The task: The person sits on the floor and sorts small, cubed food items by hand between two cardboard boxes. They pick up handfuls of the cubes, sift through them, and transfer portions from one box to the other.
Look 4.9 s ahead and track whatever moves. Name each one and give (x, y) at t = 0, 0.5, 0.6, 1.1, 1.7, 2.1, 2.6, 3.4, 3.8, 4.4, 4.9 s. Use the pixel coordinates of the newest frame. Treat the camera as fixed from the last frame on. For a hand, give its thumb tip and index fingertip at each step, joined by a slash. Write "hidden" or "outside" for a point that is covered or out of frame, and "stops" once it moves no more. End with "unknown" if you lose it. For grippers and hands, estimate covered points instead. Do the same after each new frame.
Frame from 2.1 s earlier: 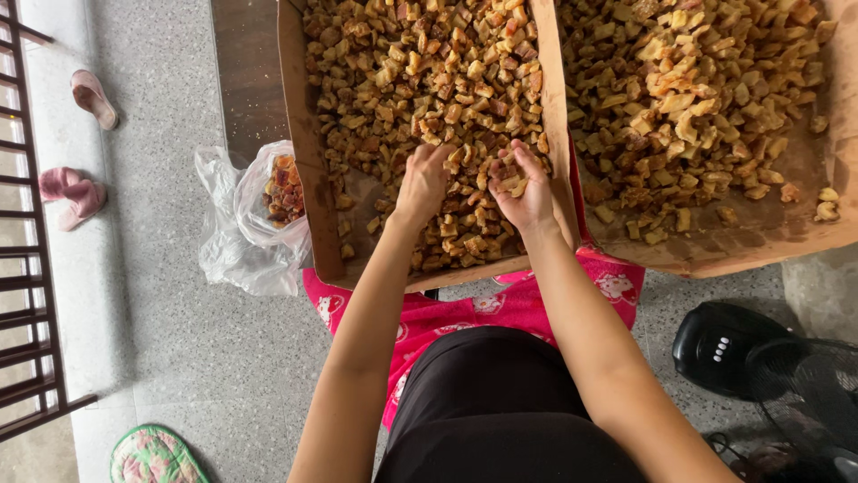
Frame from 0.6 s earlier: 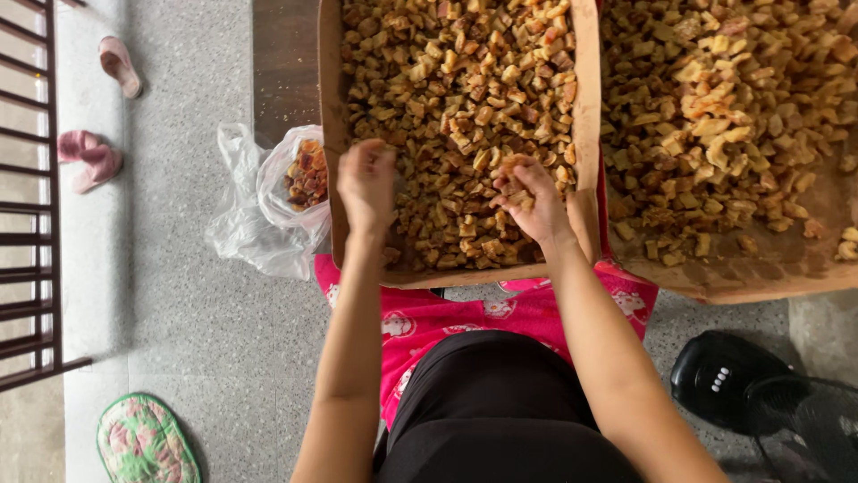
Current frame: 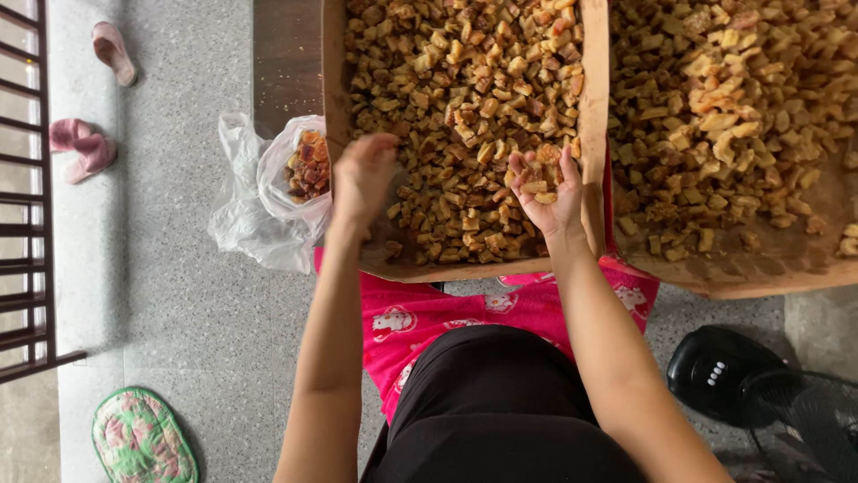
handful of golden food cubes: (539, 174) (545, 174) (545, 175) (547, 180) (550, 172) (546, 170) (549, 176) (531, 188) (539, 182) (794, 75) hidden
left hand: (389, 155)/(391, 139) (492, 253)/(476, 214) (477, 231)/(466, 204) (549, 150)/(557, 149) (512, 234)/(511, 197) (480, 175)/(484, 172) (521, 157)/(510, 149) (519, 156)/(519, 151) (520, 156)/(523, 136) (510, 256)/(511, 206) (500, 124)/(481, 84)
right hand: (571, 147)/(544, 154) (576, 150)/(555, 142) (574, 148)/(553, 143) (582, 149)/(544, 138) (588, 151)/(564, 137) (589, 149)/(560, 135) (588, 149)/(557, 136) (548, 155)/(522, 158) (560, 156)/(543, 149) (857, 40)/(840, 38) (609, 117)/(619, 102)

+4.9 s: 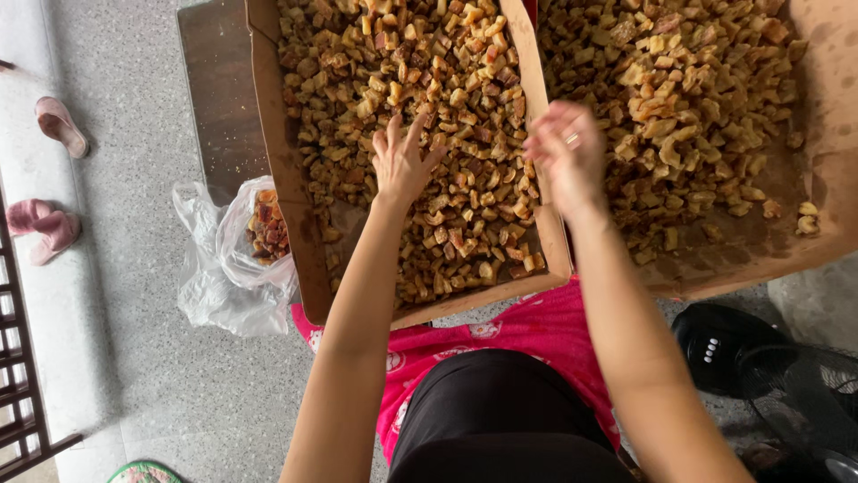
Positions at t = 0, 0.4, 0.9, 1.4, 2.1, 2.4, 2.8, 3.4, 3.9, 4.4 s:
handful of golden food cubes: hidden hidden (488, 202) (495, 193) (492, 195) (489, 199) (491, 198) (488, 197) (502, 186) (482, 196)
left hand: (446, 148)/(421, 113) (453, 200)/(434, 176) (473, 199)/(497, 178) (440, 203)/(442, 182) (442, 214)/(430, 188) (505, 199)/(495, 160) (472, 190)/(487, 153) (465, 170)/(465, 162) (425, 220)/(422, 193) (437, 189)/(452, 195)
right hand: (543, 132)/(550, 116) (508, 174)/(509, 168) (511, 172)/(482, 180) (520, 164)/(494, 163) (509, 169)/(491, 161) (515, 168)/(482, 163) (516, 168)/(486, 160) (522, 167)/(487, 159) (532, 163)/(510, 156) (517, 166)/(483, 162)

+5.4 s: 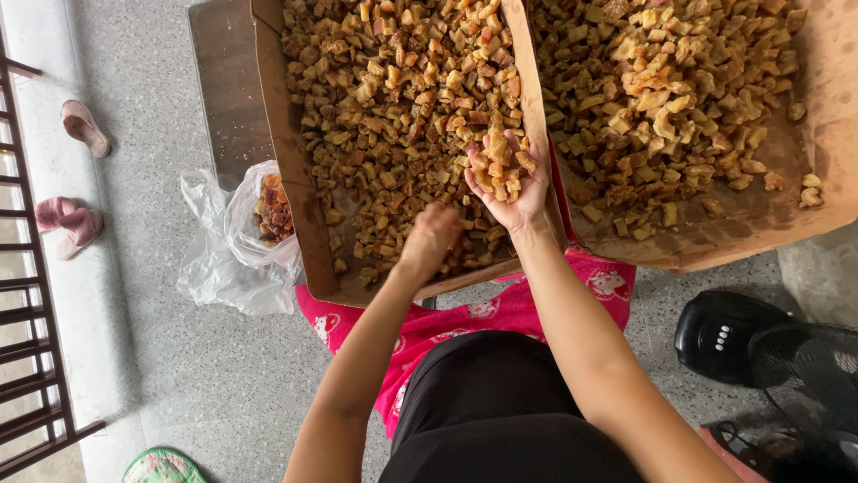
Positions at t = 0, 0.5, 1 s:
handful of golden food cubes: (500, 165) (492, 181) (516, 163)
left hand: (438, 240)/(451, 222) (475, 165)/(486, 151) (446, 266)/(412, 214)
right hand: (536, 143)/(510, 131) (519, 149)/(487, 139) (548, 126)/(519, 127)

